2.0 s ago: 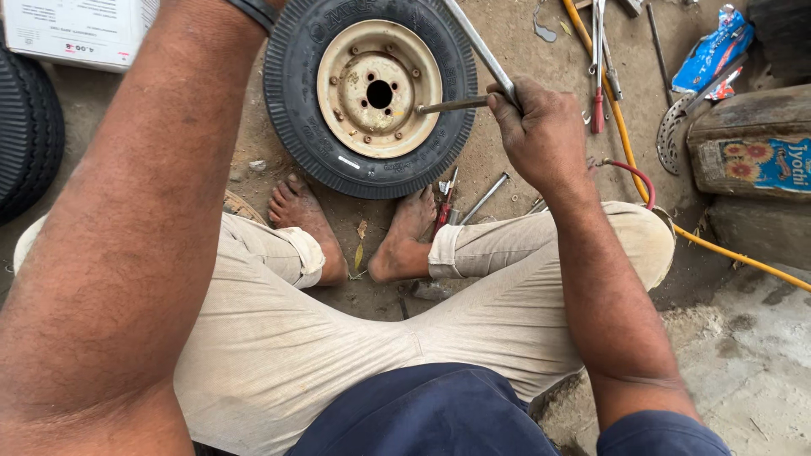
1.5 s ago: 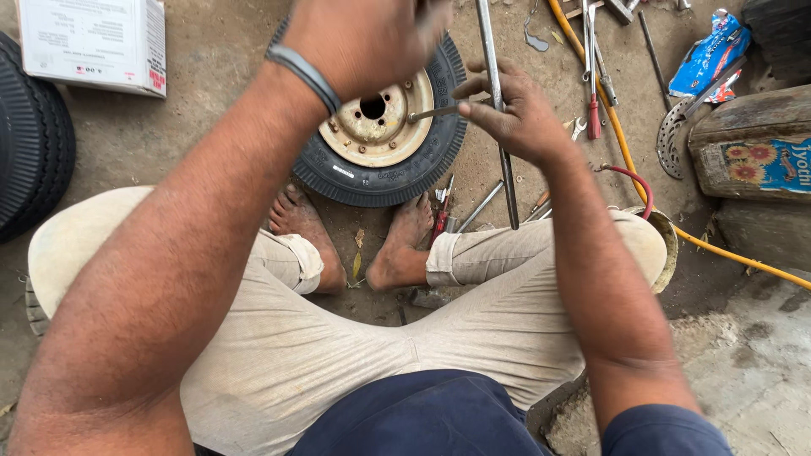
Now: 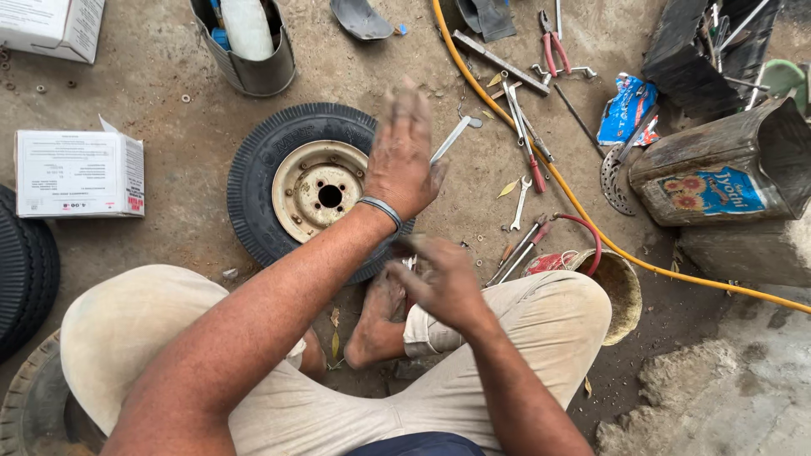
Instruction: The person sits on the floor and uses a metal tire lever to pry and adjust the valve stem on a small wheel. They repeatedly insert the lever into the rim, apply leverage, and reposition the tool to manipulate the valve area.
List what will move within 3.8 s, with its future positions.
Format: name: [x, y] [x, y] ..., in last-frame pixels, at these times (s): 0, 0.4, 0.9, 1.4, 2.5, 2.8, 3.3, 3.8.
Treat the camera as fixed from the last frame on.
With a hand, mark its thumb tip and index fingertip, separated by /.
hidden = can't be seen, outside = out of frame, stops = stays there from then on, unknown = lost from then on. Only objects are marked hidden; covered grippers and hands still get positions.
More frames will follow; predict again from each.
metal T-handle socket wrench: [412, 187] [401, 209] [411, 190] [413, 190] [393, 177] [405, 193] [408, 196] [387, 172]
left hand: [433, 161]/[441, 111] [457, 208]/[452, 188] [443, 217]/[439, 203] [431, 191]/[468, 164] [445, 160]/[463, 129] [446, 158]/[459, 128] [430, 193]/[447, 170] [415, 147]/[425, 113]
right hand: [400, 262]/[405, 247] [425, 276]/[433, 252] [462, 241]/[477, 213] [461, 238]/[466, 219] [414, 268]/[442, 264] [420, 238]/[418, 237] [424, 241]/[421, 227] [357, 267]/[384, 232]

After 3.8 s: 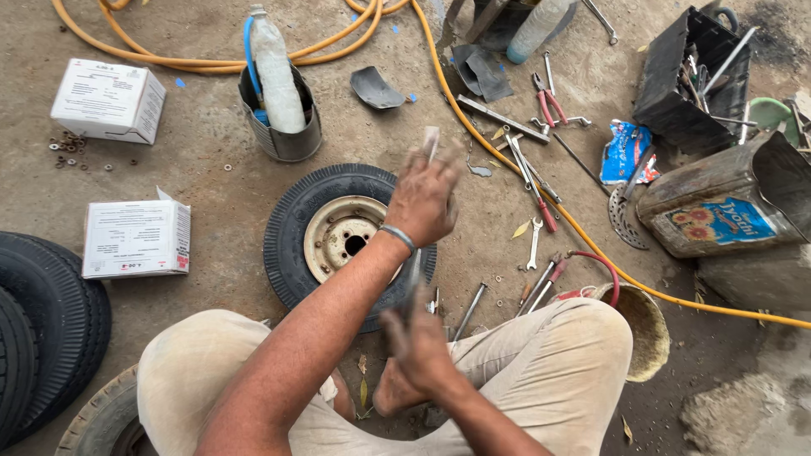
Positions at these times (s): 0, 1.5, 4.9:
metal T-handle socket wrench: [422, 218] [429, 239] [394, 257]
left hand: [446, 195]/[453, 166] [449, 218]/[453, 205] unknown
right hand: [399, 305]/[421, 272] [415, 304]/[416, 292] [376, 267]/[373, 267]

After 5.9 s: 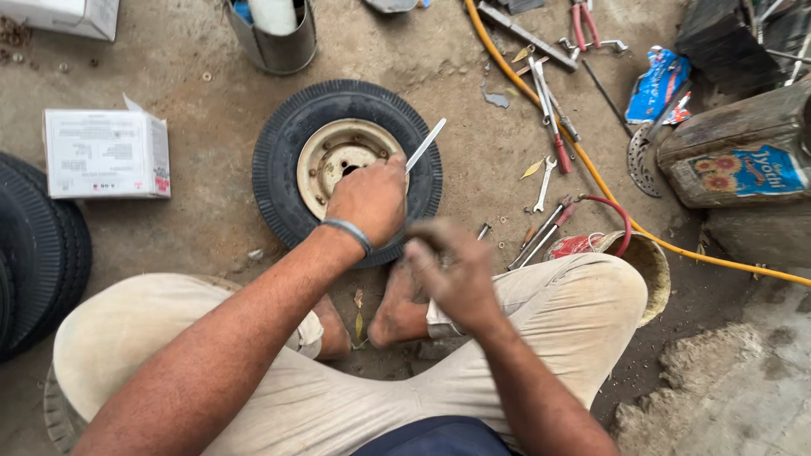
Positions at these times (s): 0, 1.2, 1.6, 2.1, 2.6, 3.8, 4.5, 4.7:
metal T-handle socket wrench: [390, 190] [370, 212] [380, 198] [413, 232] [364, 207] [368, 210] [378, 218] [362, 196]
left hand: [398, 185]/[397, 174] [440, 215]/[456, 192] [420, 170]/[397, 94] [437, 222]/[483, 201] [423, 231]/[429, 220] [421, 204]/[412, 201] [438, 215]/[446, 192] [438, 222]/[443, 203]
right hand: [406, 247]/[410, 221] [457, 232]/[468, 191] [396, 306]/[421, 295] [333, 303]/[330, 289] [451, 169]/[448, 166] [443, 221]/[468, 165] [423, 263]/[424, 248] [464, 194]/[470, 188]

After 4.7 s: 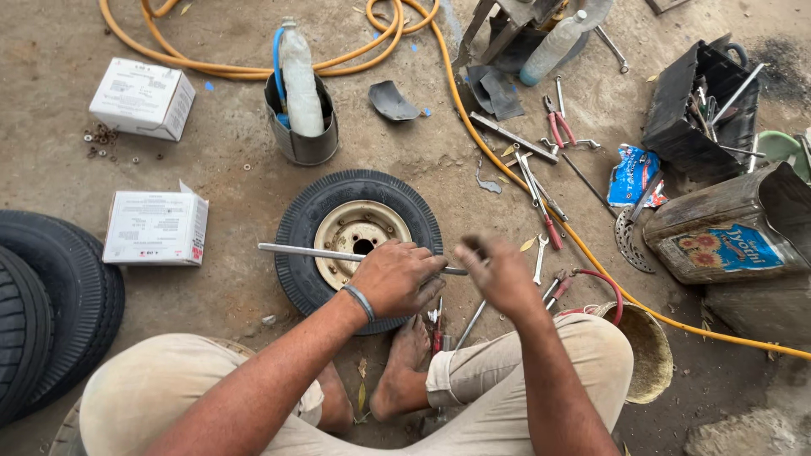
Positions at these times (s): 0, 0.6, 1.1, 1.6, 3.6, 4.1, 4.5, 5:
metal T-handle socket wrench: [370, 258] [379, 261] [383, 254] [373, 250] [428, 183] [384, 199] [380, 196] [388, 190]
left hand: [436, 281]/[441, 266] [393, 237]/[408, 199] [421, 283]/[387, 225] [427, 241]/[414, 230] unknown
right hand: [458, 257]/[464, 253] [429, 295]/[440, 281] [387, 216]/[395, 201] [414, 308]/[442, 300] [438, 221]/[429, 226] [475, 233]/[471, 224] [461, 220]/[479, 183] [427, 238]/[447, 244]

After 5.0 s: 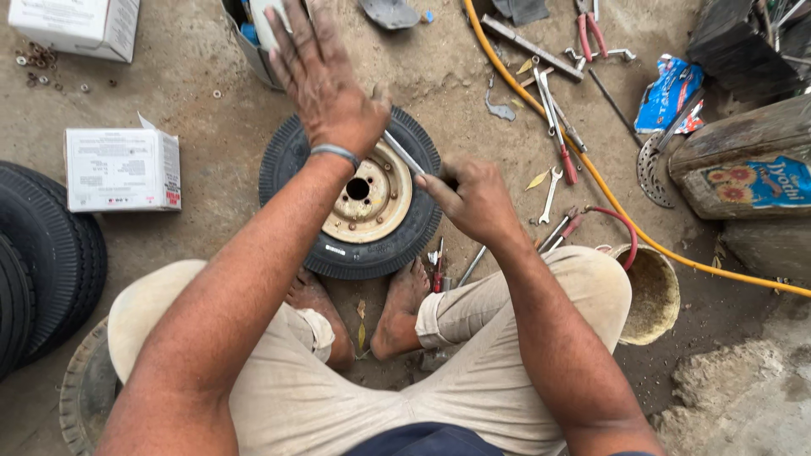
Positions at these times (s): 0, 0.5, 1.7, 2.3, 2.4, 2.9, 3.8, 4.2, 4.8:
metal T-handle socket wrench: [374, 124] [350, 115] [375, 99] [367, 150] [369, 148] [396, 122] [365, 109] [361, 106] [375, 126]
left hand: [382, 86]/[316, 6] [379, 83]/outside [388, 17]/outside [441, 108]/[472, 72] [447, 114]/[477, 69] [436, 72]/[402, 8] [374, 38]/[361, 4] [381, 49]/outside [371, 12]/outside
right hand: [421, 184]/[445, 190] [334, 200]/[339, 214] [451, 175]/[444, 209] [266, 199]/[277, 211] [274, 206]/[286, 209] [424, 28]/[423, 27] [405, 148]/[404, 156] [364, 158]/[361, 153] [371, 125]/[351, 99]

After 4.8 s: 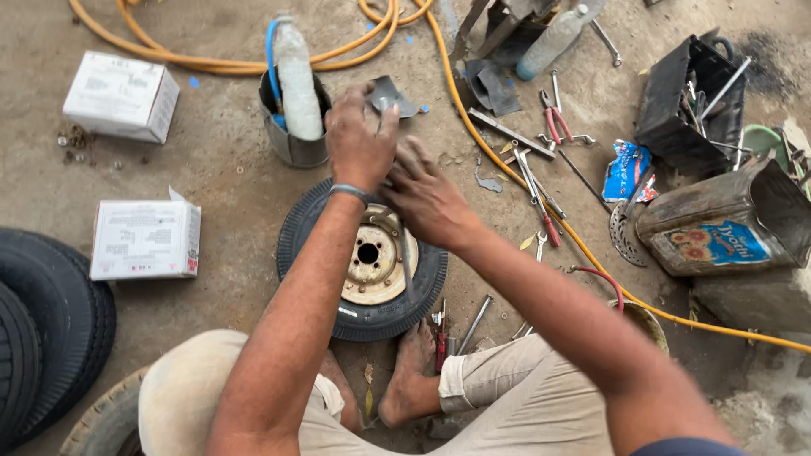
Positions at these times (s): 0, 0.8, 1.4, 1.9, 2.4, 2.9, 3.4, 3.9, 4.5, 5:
metal T-handle socket wrench: [398, 203] [385, 202] [388, 178] [391, 177] [416, 187] [415, 198] [402, 208] [410, 201] [409, 208] [388, 199]
left hand: [397, 115]/[372, 91] [439, 177]/[413, 168] [440, 144]/[419, 129] [430, 139]/[422, 139] [434, 142]/[442, 119] [443, 151]/[445, 123] [410, 122]/[401, 99] [439, 162]/[414, 136] [461, 200]/[411, 185] [455, 230]/[421, 186]
right hand: [396, 202]/[380, 181] [422, 176]/[422, 159] [436, 192]/[462, 196] [433, 230]/[448, 232] [424, 235]/[431, 256] [407, 247]/[400, 264] [383, 222]/[388, 220] [396, 223]/[389, 188] [417, 183]/[419, 173] [420, 191]/[428, 179]

